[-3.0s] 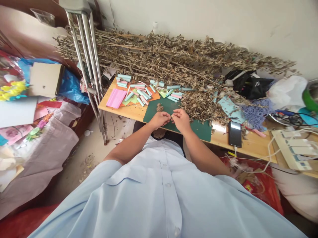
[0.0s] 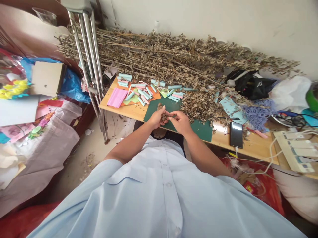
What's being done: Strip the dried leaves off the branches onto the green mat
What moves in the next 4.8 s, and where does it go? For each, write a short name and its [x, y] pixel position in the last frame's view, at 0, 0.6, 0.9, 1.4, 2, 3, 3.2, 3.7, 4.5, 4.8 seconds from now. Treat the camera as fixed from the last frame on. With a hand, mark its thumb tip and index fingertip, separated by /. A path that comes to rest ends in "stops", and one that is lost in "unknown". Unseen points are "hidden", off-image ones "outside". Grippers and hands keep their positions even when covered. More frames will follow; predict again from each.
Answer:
left hand: [166, 106]/[169, 115] [168, 110]/[168, 114] [169, 111]/[168, 115] [171, 113]/[170, 116] stops
right hand: [170, 118]/[170, 116] [164, 124]/[162, 120] [168, 117]/[166, 117] [170, 114]/[170, 114] [173, 115]/[173, 113] [173, 116]/[173, 111] [173, 116]/[173, 111] [175, 114]/[175, 111] [167, 133]/[165, 131] [171, 122]/[170, 121]

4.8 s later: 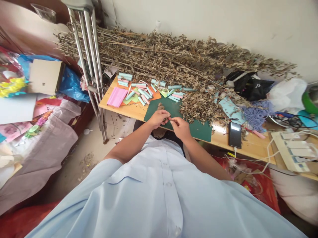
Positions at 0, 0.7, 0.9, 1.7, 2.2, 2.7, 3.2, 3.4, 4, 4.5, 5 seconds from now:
left hand: [171, 115]/[169, 116] [167, 106]/[169, 114] [167, 106]/[170, 114] [170, 115]/[170, 113] stops
right hand: [171, 122]/[170, 121] [166, 120]/[166, 116] [165, 119]/[163, 116] [169, 118]/[168, 118] [171, 117]/[170, 115] [170, 117]/[168, 115] [170, 117]/[166, 116] [169, 119]/[165, 116] [166, 120]/[164, 116] [169, 117]/[166, 117] [170, 114]/[169, 114]

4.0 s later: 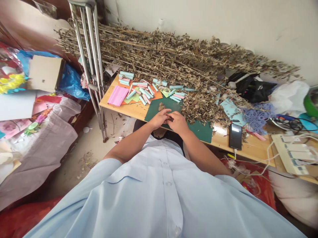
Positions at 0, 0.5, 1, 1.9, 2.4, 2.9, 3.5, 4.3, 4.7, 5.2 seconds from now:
right hand: [167, 120]/[165, 116] [170, 117]/[167, 117] [171, 114]/[170, 114] [174, 117]/[169, 115] [172, 117]/[169, 116] [172, 117]/[170, 116] [173, 117]/[171, 117] [172, 118]/[173, 114] [172, 117]/[171, 115] [173, 118]/[168, 117]

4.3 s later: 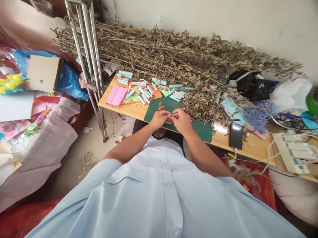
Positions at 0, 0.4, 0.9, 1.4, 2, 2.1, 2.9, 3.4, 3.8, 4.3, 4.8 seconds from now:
small dried leaf sprig: [170, 116] [169, 116] [169, 116] [170, 117] [170, 116] [170, 116] [170, 117] [169, 117] [169, 116] [170, 116] [165, 114]

